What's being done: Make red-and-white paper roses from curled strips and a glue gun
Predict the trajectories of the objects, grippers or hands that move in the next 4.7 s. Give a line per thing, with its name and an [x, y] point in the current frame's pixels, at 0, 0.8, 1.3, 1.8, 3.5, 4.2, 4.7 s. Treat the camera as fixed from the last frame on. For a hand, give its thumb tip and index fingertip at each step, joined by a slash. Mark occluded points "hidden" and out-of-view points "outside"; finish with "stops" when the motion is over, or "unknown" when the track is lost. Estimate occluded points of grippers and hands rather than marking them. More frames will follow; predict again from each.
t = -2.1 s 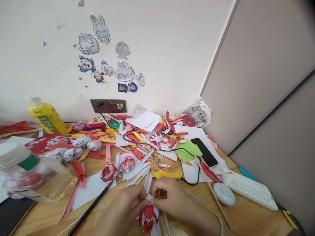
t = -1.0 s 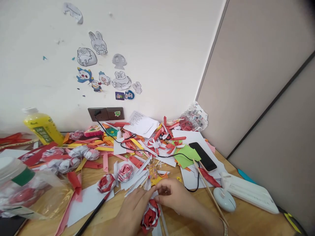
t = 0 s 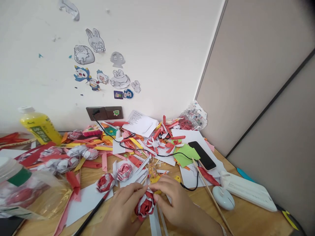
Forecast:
red-and-white paper rose: [146, 204] [141, 197] [139, 190] [132, 186] [139, 191] stops
yellow hot glue gun: [156, 178] [156, 178] [158, 176] [177, 184] [171, 185] [172, 185] [164, 176]
left hand: [133, 206]/[147, 188] [144, 203]/[141, 182] [140, 197]/[138, 179] [126, 193]/[128, 178] [124, 199]/[138, 187] [121, 198]/[134, 187] [129, 201]/[130, 182]
right hand: [154, 196]/[146, 190] [158, 191]/[152, 173] [168, 181]/[159, 171] [176, 197]/[168, 187] [171, 199]/[160, 175] [170, 198]/[161, 175] [171, 175]/[167, 173]

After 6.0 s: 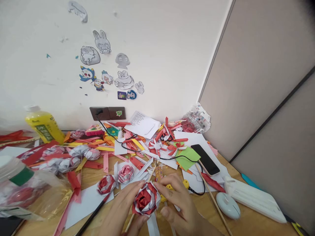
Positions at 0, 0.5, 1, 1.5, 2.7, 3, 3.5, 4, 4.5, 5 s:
red-and-white paper rose: [146, 199] [149, 197] [150, 196] [149, 197] [149, 202] [150, 197] [138, 213] [147, 223] [151, 234] [151, 230]
right hand: [165, 213]/[153, 185] [160, 205]/[157, 186] [158, 205]/[157, 182] [158, 203]/[156, 182] [158, 217]/[155, 191] [161, 207]/[158, 187] [154, 203]/[147, 197] [147, 216]/[151, 208] [146, 221]/[154, 206] [150, 210]/[154, 206]

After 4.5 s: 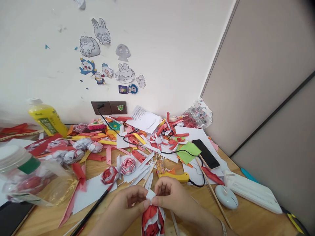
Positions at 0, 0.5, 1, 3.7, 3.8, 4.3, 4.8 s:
red-and-white paper rose: [153, 220] [152, 217] [153, 207] [141, 190] [138, 190] [147, 189] [156, 195]
left hand: [151, 202]/[150, 202] [148, 199]/[152, 203] [150, 213]/[158, 181] [143, 190]/[137, 168] [141, 190]/[137, 172] [142, 196]/[151, 180] [145, 202]/[158, 177]
right hand: [148, 209]/[155, 195] [152, 199]/[155, 196] [152, 192]/[155, 189] [167, 177]/[160, 165] [172, 179]/[162, 163] [164, 179]/[156, 170] [158, 181]/[160, 178]

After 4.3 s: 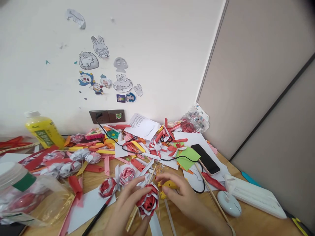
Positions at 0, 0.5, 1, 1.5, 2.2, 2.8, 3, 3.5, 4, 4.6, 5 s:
red-and-white paper rose: [147, 200] [156, 206] [157, 218] [154, 216] [154, 222] [153, 219] [153, 220] [153, 221] [153, 216] stops
left hand: [142, 208]/[151, 190] [146, 214]/[158, 186] [147, 228]/[161, 190] [151, 226]/[157, 190] [152, 227]/[158, 205] [147, 226]/[158, 209] [148, 223]/[158, 213] [142, 227]/[155, 217] [147, 227]/[158, 203] [151, 221]/[157, 201] [151, 222]/[157, 202]
right hand: [165, 188]/[157, 179] [159, 191]/[161, 188] [158, 198]/[161, 196] [155, 198]/[160, 196] [156, 205]/[158, 203] [156, 204]/[156, 205] [157, 204]/[156, 206] [157, 205]/[158, 211] [158, 200]/[156, 205] [159, 205]/[153, 201] [162, 205]/[153, 204]

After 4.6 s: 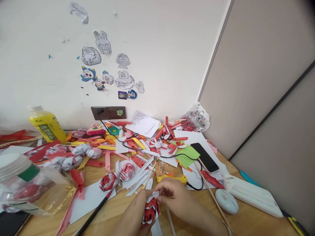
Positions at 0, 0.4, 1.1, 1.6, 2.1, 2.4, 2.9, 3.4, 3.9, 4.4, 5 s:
red-and-white paper rose: [151, 209] [151, 211] [153, 211] [150, 206] [150, 206] [149, 207] [147, 204] [145, 203] [146, 210] [145, 213] [129, 199]
left hand: [149, 215]/[155, 196] [149, 217]/[156, 198] [142, 222]/[155, 204] [150, 210]/[155, 190] [154, 208]/[156, 193] [153, 207]/[154, 192] [153, 204]/[153, 190] [153, 205]/[151, 189] [156, 214]/[153, 207] [155, 211]/[156, 202] [139, 193]/[137, 186]
right hand: [157, 201]/[152, 196] [160, 200]/[152, 199] [156, 195]/[154, 204] [159, 194]/[150, 186] [159, 195]/[154, 193] [158, 192]/[158, 203] [158, 195]/[149, 191] [157, 202]/[148, 190] [155, 218]/[152, 195] [158, 196]/[154, 182] [176, 179]/[170, 172]

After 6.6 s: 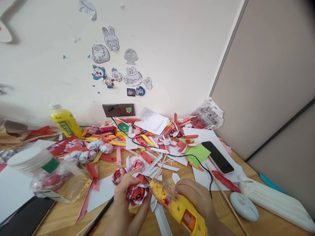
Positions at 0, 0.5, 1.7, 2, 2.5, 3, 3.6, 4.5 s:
red-and-white paper rose: [138, 190] [140, 192] [139, 190] [138, 189] [135, 188] [142, 189] [148, 195] [144, 188]
yellow hot glue gun: [177, 205] [179, 201] [178, 197] [179, 196] [179, 196] [172, 180] [172, 187] hidden
left hand: [144, 192]/[139, 181] [146, 192]/[141, 179] [145, 192]/[140, 179] [145, 190]/[138, 177] [143, 187]/[135, 176] [149, 193]/[141, 175] [146, 203]/[146, 168] [145, 196]/[141, 172]
right hand: [177, 195]/[174, 198] [174, 195]/[174, 196] [174, 203]/[180, 206] [173, 200]/[181, 205] [174, 198]/[182, 203] [182, 184]/[177, 178] [168, 188]/[168, 184] unknown

